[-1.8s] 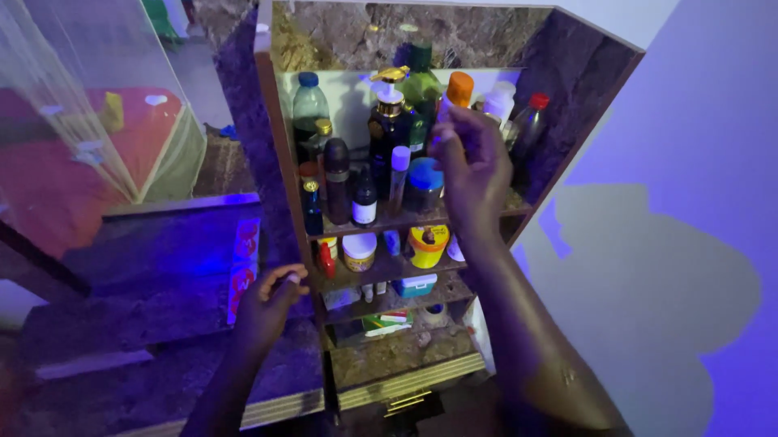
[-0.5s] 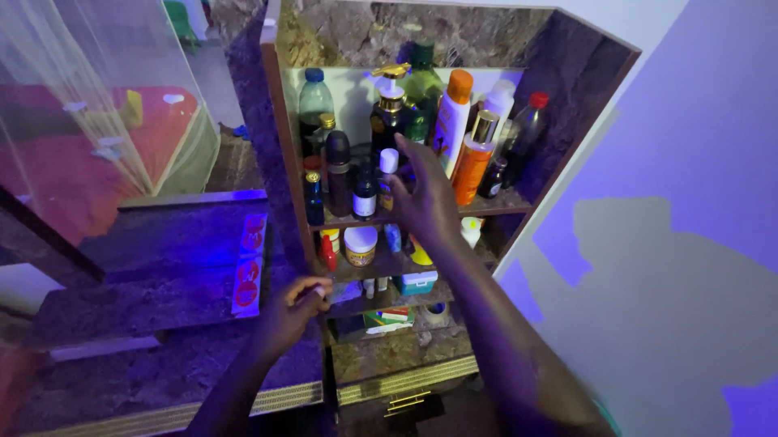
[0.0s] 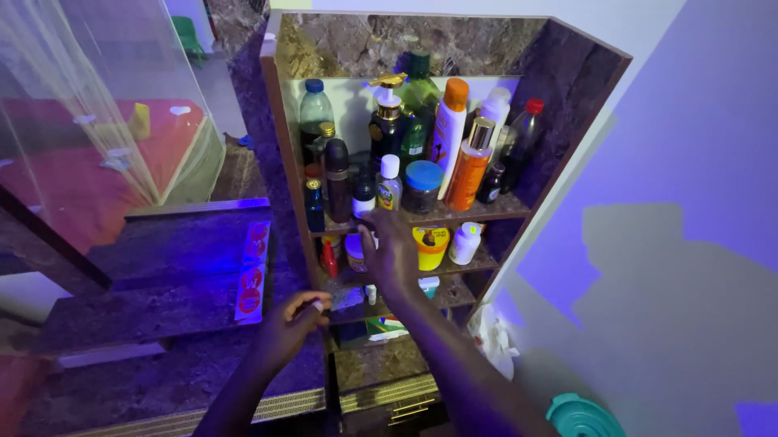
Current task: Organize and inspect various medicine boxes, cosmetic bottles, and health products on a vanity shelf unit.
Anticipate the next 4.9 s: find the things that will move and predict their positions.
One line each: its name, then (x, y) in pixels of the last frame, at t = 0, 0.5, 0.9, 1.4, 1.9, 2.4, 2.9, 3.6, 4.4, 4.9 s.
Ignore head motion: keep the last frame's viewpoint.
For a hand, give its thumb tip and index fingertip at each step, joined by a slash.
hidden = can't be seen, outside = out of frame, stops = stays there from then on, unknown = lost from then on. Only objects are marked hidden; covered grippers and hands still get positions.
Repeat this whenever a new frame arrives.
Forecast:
yellow hair cream tub: (430, 248) (430, 248) (430, 248) (430, 248) (430, 248) (430, 248) (439, 238) (434, 235) (411, 239) (411, 239)
white pill bottle: (464, 243) (464, 243) (464, 243) (464, 243) (469, 234) (483, 237) stops
left hand: (317, 305)/(327, 298) (303, 309)/(313, 301) (316, 311)/(327, 303) (319, 316)/(329, 309) (341, 329)/(349, 321) (342, 328)/(349, 321) (346, 330)/(351, 322) (349, 338)/(355, 331) (335, 345)/(340, 340) (331, 344)/(336, 341)
right hand: (361, 227)/(367, 215) (393, 224)/(400, 212) (385, 225)/(394, 206) (393, 262)/(399, 229) (467, 237)/(482, 216) (482, 237)/(493, 222) (448, 237)/(466, 215) (424, 251)/(447, 233) (450, 224)/(469, 212) (445, 224)/(446, 219)

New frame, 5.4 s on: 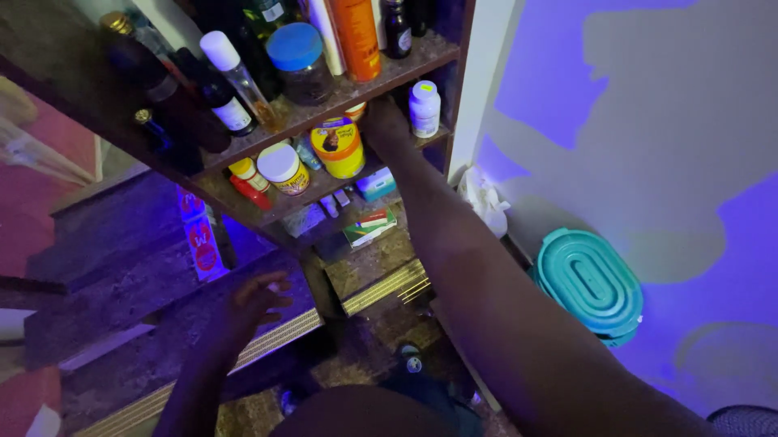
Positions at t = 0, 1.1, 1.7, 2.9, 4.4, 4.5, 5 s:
red and blue medicine box: (204, 250) (204, 250) (195, 241) (188, 290) (220, 309) (220, 306) (226, 286)
left hand: (271, 287)/(282, 278) (236, 293)/(223, 286) (224, 261)/(180, 252) (226, 303)/(178, 267) (248, 320)/(223, 270) (250, 319)/(220, 270) (235, 302)/(219, 268)
right hand: (360, 114)/(366, 94) (312, 252)/(322, 248) (262, 290)/(260, 275) (198, 278)/(204, 263) (234, 308)/(233, 292) (234, 305)/(235, 287) (232, 277)/(244, 257)

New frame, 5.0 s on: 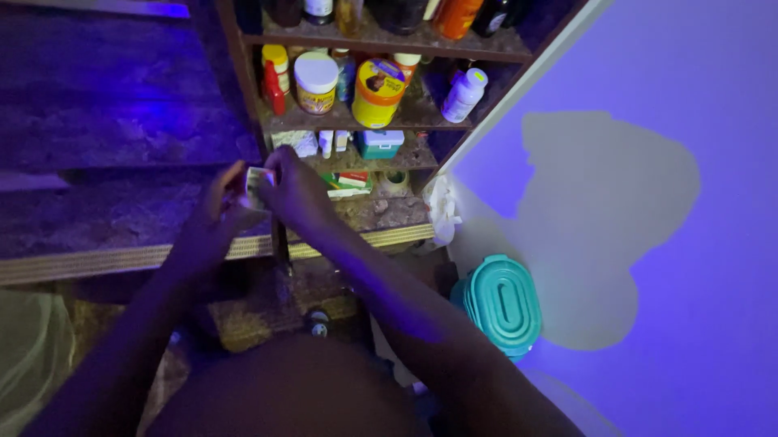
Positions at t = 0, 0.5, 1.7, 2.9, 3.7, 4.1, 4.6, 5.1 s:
red and blue medicine box: (255, 188) (217, 188) (150, 209) (163, 203) stops
small brown bottle with white cap: hidden (231, 184) (446, 91) (273, 172) (243, 182) (244, 181) (253, 186) (233, 202)
left hand: (252, 207)/(240, 168) (230, 192)/(227, 190) (149, 212)/(150, 225) (296, 193)/(283, 165) (268, 202)/(252, 181) (270, 201)/(256, 182) (279, 207)/(266, 180) (262, 221)/(248, 188)
right hand: (251, 182)/(270, 167) (222, 187)/(233, 175) (446, 91)/(471, 71) (410, 98)/(410, 91) (453, 40)/(458, 22) (460, 74)/(483, 60) (469, 95)/(503, 62) (449, 81)/(471, 80)

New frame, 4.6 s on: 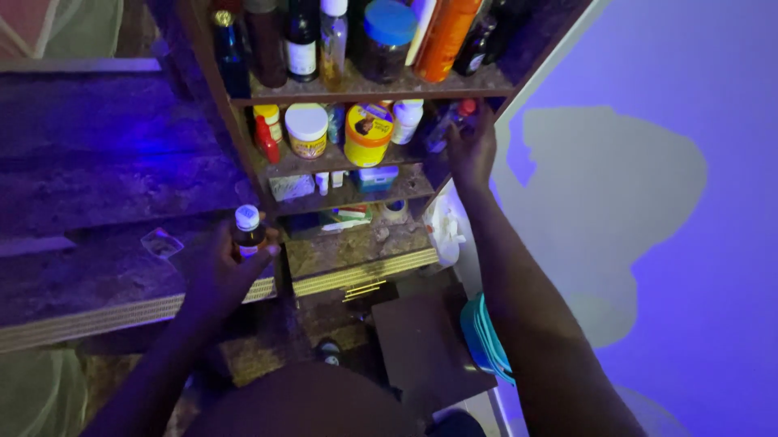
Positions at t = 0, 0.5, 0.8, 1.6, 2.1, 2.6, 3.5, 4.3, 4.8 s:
yellow hair cream tub: (367, 135) (367, 135) (367, 135) (367, 135) (367, 135) (367, 135) (412, 137) (423, 140) (423, 140)
white pill bottle: (406, 120) (406, 120) (406, 120) (422, 115) (457, 122) stops
small brown bottle with white cap: (248, 231) (233, 248) (230, 250) (273, 252) (279, 253) (254, 257) (266, 248) (263, 268) (463, 155)
left hand: (274, 249)/(260, 224) (258, 264)/(243, 232) (250, 267)/(237, 240) (284, 267)/(270, 237) (287, 267)/(274, 236) (266, 274)/(253, 244) (277, 260)/(267, 242) (277, 282)/(256, 245) (262, 272)/(257, 246)
right hand: (452, 126)/(481, 95) (432, 114)/(453, 111) (431, 104)/(456, 101) (413, 124)/(445, 95) (398, 120)/(405, 103) (418, 102)/(419, 96) (398, 152)/(413, 129) (270, 279)/(260, 245) (450, 153)/(466, 141)

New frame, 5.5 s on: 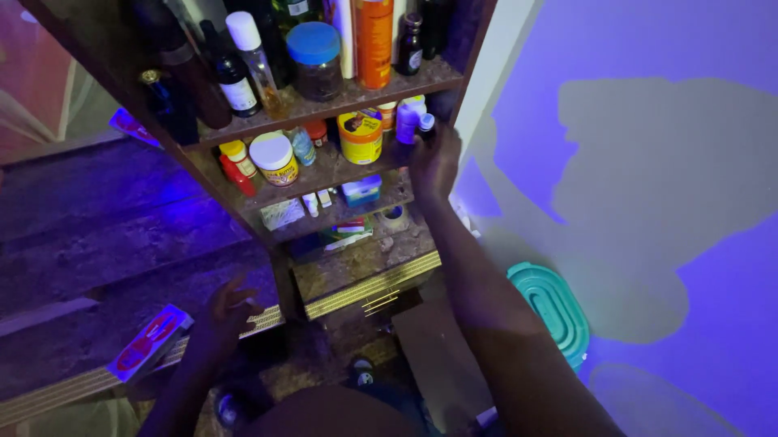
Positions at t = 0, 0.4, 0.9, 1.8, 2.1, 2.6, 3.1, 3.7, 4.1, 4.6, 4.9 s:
yellow hair cream tub: (360, 136) (360, 136) (339, 144) (234, 263) (220, 286) (208, 295) (223, 289) (229, 290) (223, 298) (196, 298) (200, 289)
small brown bottle with white cap: (424, 131) (415, 118) stops
orange and white carton: hidden hidden hidden (332, 117) (335, 120) (340, 126) (345, 131) (334, 168) (255, 214) (169, 260) (196, 253)
left hand: (247, 303)/(242, 279) (240, 313)/(232, 288) (240, 304)/(234, 282) (202, 276)/(232, 258) (186, 299)/(213, 279) (179, 312)/(207, 292) (196, 301)/(222, 287) (212, 299)/(226, 290) (220, 293)/(223, 293) (205, 294)/(182, 291) (237, 276)/(211, 248)
right hand: (411, 139)/(431, 121) (410, 132)/(428, 113) (341, 154)/(359, 123) (261, 237)/(260, 189) (316, 135)/(325, 111) (333, 95)/(327, 111) (356, 140)/(362, 112) (358, 153)/(361, 151) (288, 220)/(296, 191) (238, 267)/(213, 243) (233, 264)/(233, 242)

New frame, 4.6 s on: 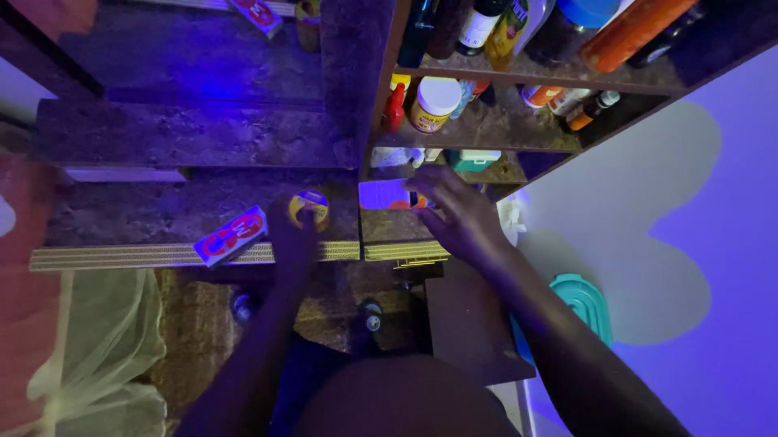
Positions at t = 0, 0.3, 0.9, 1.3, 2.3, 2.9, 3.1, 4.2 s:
red and blue medicine box: (231, 235) (231, 235) (231, 235) (231, 235) (231, 235) (231, 235) (231, 235) (250, 235)
orange and white carton: (391, 194) (398, 190) (435, 210) (389, 189) (381, 207) (307, 232) (270, 223) (285, 189)
dark syrup bottle with white label: hidden (404, 182) (443, 202) (471, 165) (398, 196) hidden hidden hidden
left hand: (318, 210)/(292, 196) (386, 215)/(368, 176) (401, 223)/(407, 182) (370, 207)/(354, 171) (372, 224)/(348, 187) (318, 250)/(294, 219) (277, 239)/(249, 212) (249, 255)/(226, 236)
right hand: (416, 215)/(409, 184) (416, 211)/(427, 190) (437, 214)/(439, 189) (500, 178)/(497, 150) (402, 218)/(395, 197) (318, 234)/(312, 212) (286, 227)/(278, 202) (296, 206)/(307, 175)

